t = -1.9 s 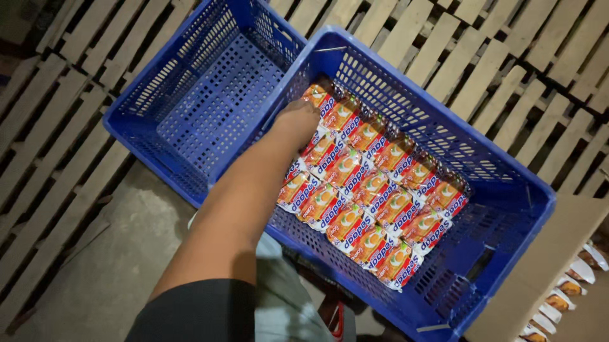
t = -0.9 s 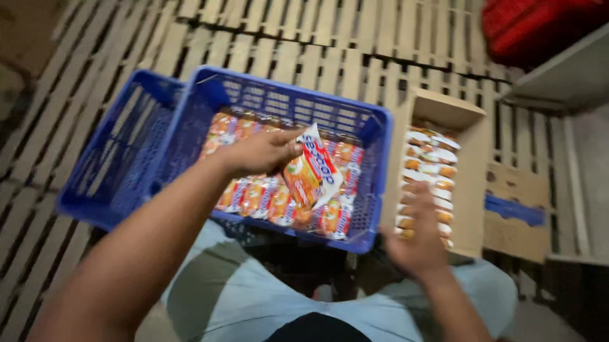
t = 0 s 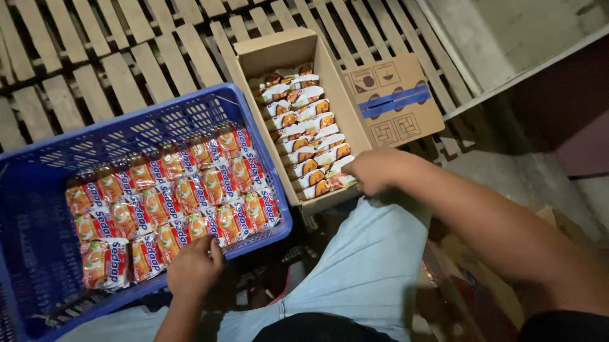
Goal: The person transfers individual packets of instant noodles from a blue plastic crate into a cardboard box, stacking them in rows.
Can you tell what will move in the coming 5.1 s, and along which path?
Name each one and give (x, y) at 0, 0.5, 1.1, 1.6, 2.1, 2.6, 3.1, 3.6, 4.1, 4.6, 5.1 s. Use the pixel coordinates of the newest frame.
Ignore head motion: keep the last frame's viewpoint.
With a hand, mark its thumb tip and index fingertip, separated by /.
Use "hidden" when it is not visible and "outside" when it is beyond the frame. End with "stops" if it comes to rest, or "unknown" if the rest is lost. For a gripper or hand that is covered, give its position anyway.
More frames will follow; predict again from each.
Sedaap instant noodle packet: (105, 263) (105, 263) (105, 263) (109, 267) (120, 260) (105, 233) (167, 157) (301, 149) (338, 164) (338, 164) (343, 170)
left hand: (216, 249)/(215, 245) (216, 249)/(214, 244) (217, 253)/(217, 247) (98, 260)/(90, 235) (117, 271)/(112, 252) (72, 249)/(71, 233) (135, 177)/(143, 164) (267, 159)/(274, 141) (186, 263)/(181, 253) (186, 265)/(182, 260) (184, 212)/(184, 207)
right hand: (367, 189)/(349, 180) (362, 185)/(344, 179) (346, 171)/(355, 133) (362, 167)/(377, 149) (380, 164)/(379, 145) (364, 160)/(376, 139) (376, 144)/(398, 116) (347, 172)/(324, 158) (366, 180)/(338, 163) (347, 167)/(346, 151) (350, 174)/(349, 163)

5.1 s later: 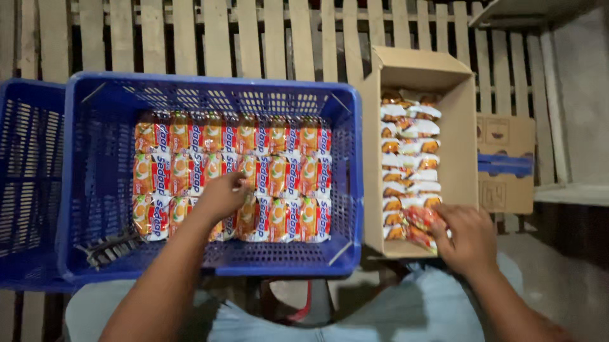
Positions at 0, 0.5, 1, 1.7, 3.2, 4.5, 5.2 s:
Sedaap instant noodle packet: (315, 139) (319, 138) (318, 130) (290, 144) (425, 201) stops
left hand: (249, 192)/(246, 184) (309, 131)/(311, 135) (313, 136)/(306, 136) (254, 148)/(264, 128) (262, 242)/(257, 244) (278, 222)/(270, 235) (307, 188)/(311, 159)
right hand: (432, 228)/(434, 215) (437, 232)/(434, 218) (434, 227)/(432, 211) (459, 223)/(468, 199) (443, 228)/(420, 194) (444, 220)/(447, 203) (443, 220)/(447, 203)

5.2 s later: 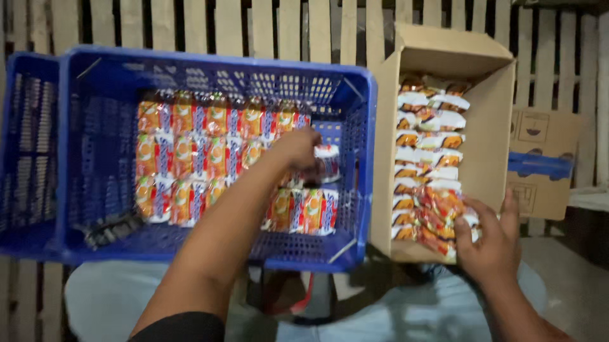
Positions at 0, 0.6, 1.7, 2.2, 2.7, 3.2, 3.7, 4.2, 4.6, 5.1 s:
Sedaap instant noodle packet: (324, 163) (227, 176) (449, 185) stops
Sedaap instant noodle packet: (319, 211) (319, 211) (319, 211) (319, 211) (319, 211) (319, 211) (320, 213) (312, 209) (327, 242) (469, 204)
left hand: (314, 179)/(321, 148) (174, 176)/(201, 149) (267, 234)/(260, 226) (265, 232)/(259, 226) (269, 242)/(263, 232) (284, 206)/(275, 210) (326, 212)/(319, 204) (301, 192)/(316, 185) (317, 224)/(327, 195) (281, 236)/(267, 222)
right hand: (462, 226)/(468, 208) (519, 231)/(534, 209) (491, 225)/(456, 185) (482, 205)/(463, 172) (449, 227)/(474, 193) (456, 233)/(478, 197) (458, 235)/(478, 198) (468, 231)/(483, 198) (351, 320)/(373, 289) (523, 253)/(508, 199)

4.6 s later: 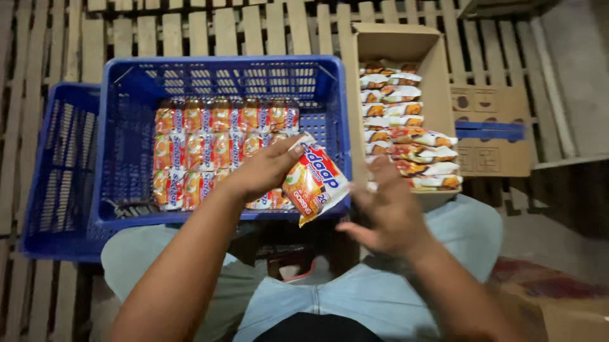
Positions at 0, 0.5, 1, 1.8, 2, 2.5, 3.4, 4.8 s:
Sedaap instant noodle packet: (314, 181) (413, 125) (411, 120) (409, 120) (419, 122) stops
Sedaap instant noodle packet: (284, 118) (284, 118) (284, 118) (284, 118) (284, 118) (284, 118) (284, 118) (259, 103)
left hand: (302, 158)/(310, 144) (278, 197)/(266, 193) (271, 203)/(264, 202) (272, 200)/(267, 199) (274, 201)/(268, 198) (274, 200)/(269, 198) (260, 143)/(260, 138) (243, 93)/(247, 75)
right hand: (338, 233)/(349, 194) (458, 153)/(436, 113) (432, 134)/(416, 123) (404, 131)/(420, 119) (405, 149)/(427, 118) (424, 164)/(443, 128) (414, 188)/(433, 144) (419, 182)/(438, 136)

